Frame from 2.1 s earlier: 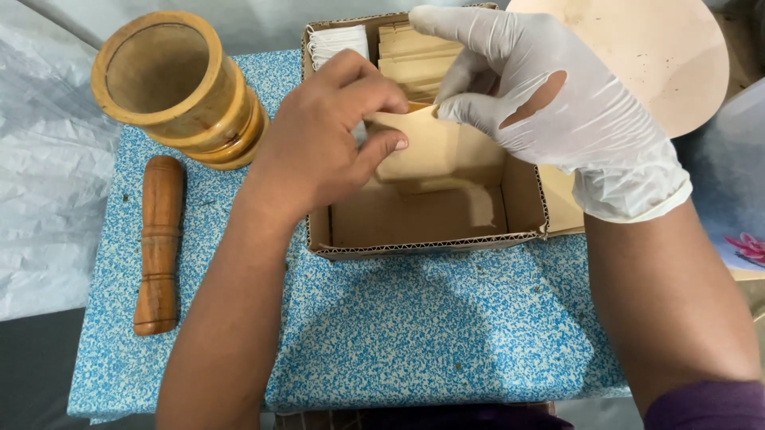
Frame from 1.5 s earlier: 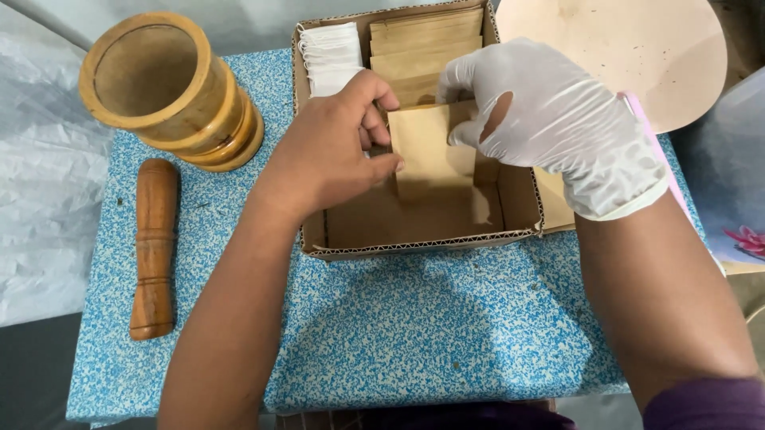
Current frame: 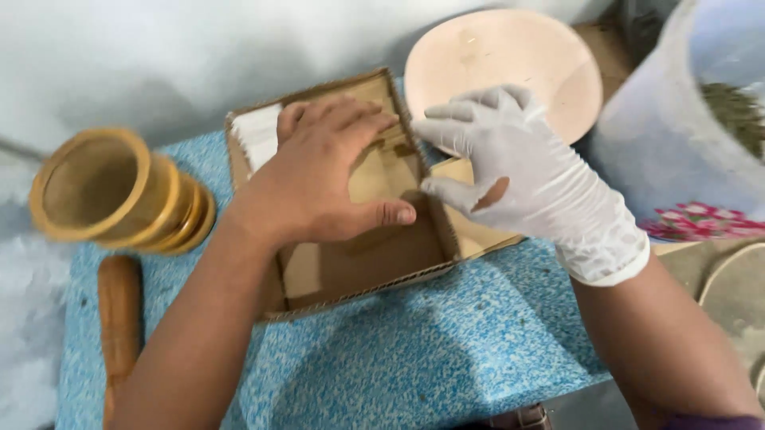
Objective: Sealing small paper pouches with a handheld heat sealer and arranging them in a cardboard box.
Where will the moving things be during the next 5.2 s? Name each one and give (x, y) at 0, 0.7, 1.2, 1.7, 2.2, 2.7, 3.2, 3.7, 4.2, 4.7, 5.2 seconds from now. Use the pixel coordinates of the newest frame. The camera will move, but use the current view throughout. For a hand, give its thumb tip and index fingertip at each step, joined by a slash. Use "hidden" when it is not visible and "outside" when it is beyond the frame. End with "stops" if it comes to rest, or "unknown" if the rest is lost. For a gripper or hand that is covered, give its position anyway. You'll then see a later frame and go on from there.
small brown paper pouch: (373, 177) (373, 177) (373, 177) (373, 177) (373, 177) (373, 177) (353, 197) (349, 194) (345, 177) (340, 194) (333, 189)
pink handheld heat sealer: (554, 175) (554, 175) (557, 182) (587, 142) (485, 80) (385, 132) (385, 136) (366, 145) (367, 133) (361, 138) (366, 143)
left hand: (416, 217)/(393, 120) (572, 246)/(578, 167) (574, 246)/(572, 173) (546, 198)/(566, 102) (422, 175)/(428, 44) (331, 210)/(305, 176) (328, 189)/(312, 184) (329, 183)/(308, 181) (327, 182)/(308, 173) (315, 180)/(302, 179) (318, 176)/(272, 148)
right hand: (429, 188)/(413, 132) (541, 216)/(564, 156) (554, 207)/(568, 171) (546, 166)/(605, 107) (472, 123)/(497, 57) (403, 148)/(379, 105) (411, 140)/(377, 107) (397, 144)/(389, 149) (382, 146)/(365, 109) (381, 147)/(360, 117) (383, 159)/(365, 116)

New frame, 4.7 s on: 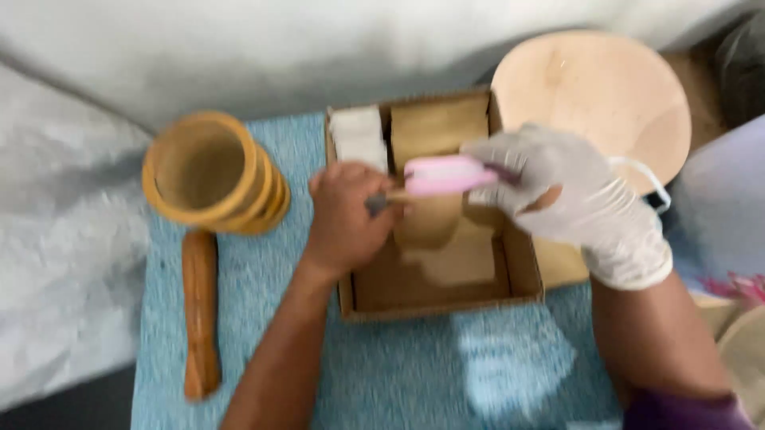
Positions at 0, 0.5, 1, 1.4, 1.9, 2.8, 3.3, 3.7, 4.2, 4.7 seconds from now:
pink handheld heat sealer: (461, 173) (459, 173) (448, 181) (450, 182) (448, 187) (446, 185) (445, 192) (444, 192) (451, 193) (454, 193)
left hand: (413, 206)/(392, 197) (413, 202)/(372, 167) (411, 206)/(375, 166) (413, 207)/(376, 165) (417, 213)/(380, 182) (414, 211)/(380, 176) (421, 228)/(408, 192) (419, 217)/(393, 212) (423, 208)/(402, 198) (420, 207)/(402, 201)
right hand: (481, 186)/(464, 152) (476, 194)/(462, 146) (459, 194)/(452, 159) (469, 202)/(450, 158) (472, 198)/(445, 174) (469, 198)/(447, 167) (479, 203)/(445, 183) (453, 196)/(447, 174) (451, 198)/(446, 159) (449, 226)/(444, 143)

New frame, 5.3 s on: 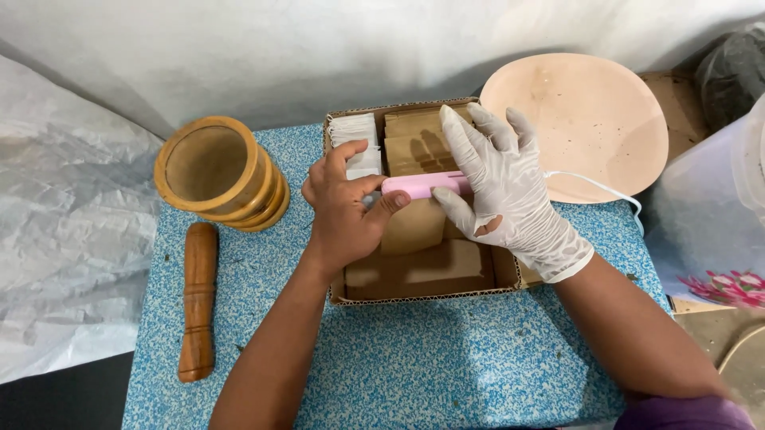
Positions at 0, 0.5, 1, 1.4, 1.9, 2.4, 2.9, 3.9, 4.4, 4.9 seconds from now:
right hand: (437, 189)/(446, 117) (430, 192)/(448, 116) (439, 194)/(446, 121) (449, 188)/(448, 123) (435, 194)/(441, 133) (425, 200)/(428, 173) (427, 206)/(432, 184) (431, 208)/(439, 145) (429, 207)/(436, 150) (422, 209)/(429, 164)

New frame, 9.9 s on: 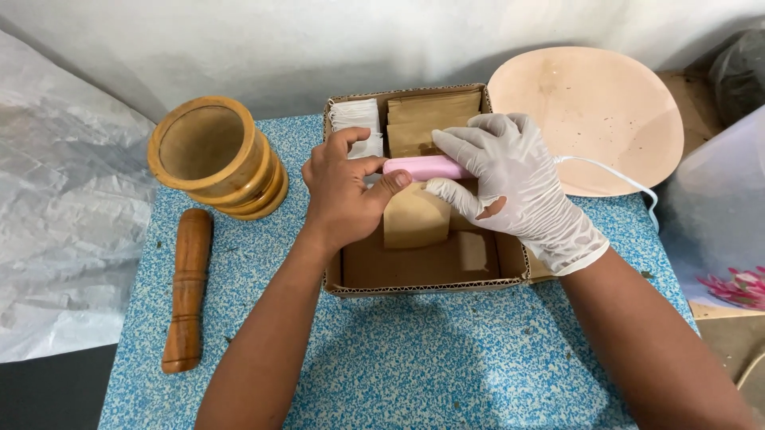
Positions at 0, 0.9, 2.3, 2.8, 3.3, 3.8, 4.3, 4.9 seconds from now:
small brown paper pouch: (416, 211) (417, 213) (417, 213) (417, 212) (412, 193) (412, 193) stops
pink handheld heat sealer: (436, 167) (438, 169) (439, 168) (437, 168) (433, 150) stops
left hand: (407, 174)/(393, 170) (407, 175)/(393, 171) (407, 176)/(392, 170) (407, 175)/(395, 170) (404, 155)/(391, 154) (406, 156)/(391, 151) (408, 161)/(393, 154) (409, 162)/(390, 155)
right hand: (433, 188)/(430, 136) (430, 189)/(429, 137) (427, 188)/(430, 138) (430, 187)/(431, 140) (424, 164)/(427, 124) (427, 163)/(429, 132) stops

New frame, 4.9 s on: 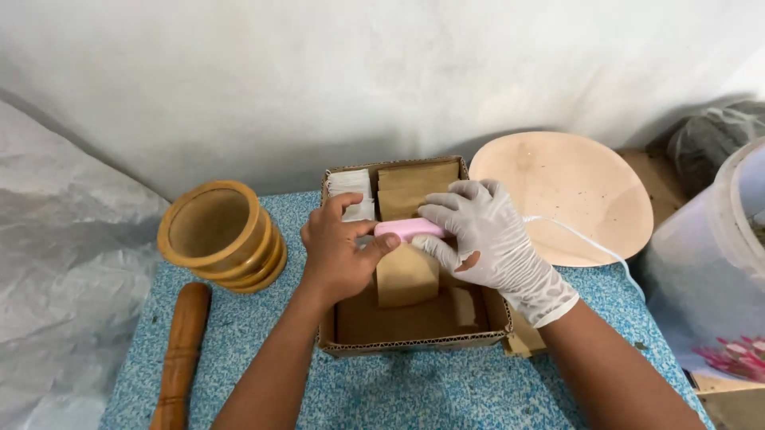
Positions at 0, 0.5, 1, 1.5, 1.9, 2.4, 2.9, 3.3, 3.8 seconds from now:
pink handheld heat sealer: (423, 229) (423, 231) (423, 229) (421, 230) (421, 229) (421, 229) (425, 222) (440, 202) (475, 209)
left hand: (397, 239)/(381, 232) (397, 239)/(384, 233) (397, 238)/(384, 233) (395, 234)/(383, 231) (392, 233)/(382, 229) (392, 233)/(382, 228) (402, 247)/(383, 216) (404, 249)/(383, 204) (412, 232)/(392, 160)
right hand: (415, 239)/(423, 222) (415, 241)/(422, 221) (414, 241)/(423, 223) (417, 241)/(417, 211) (417, 243)/(422, 219) (412, 241)/(426, 222) (419, 240)/(432, 216) (439, 232)/(439, 178) (471, 241)/(482, 178)

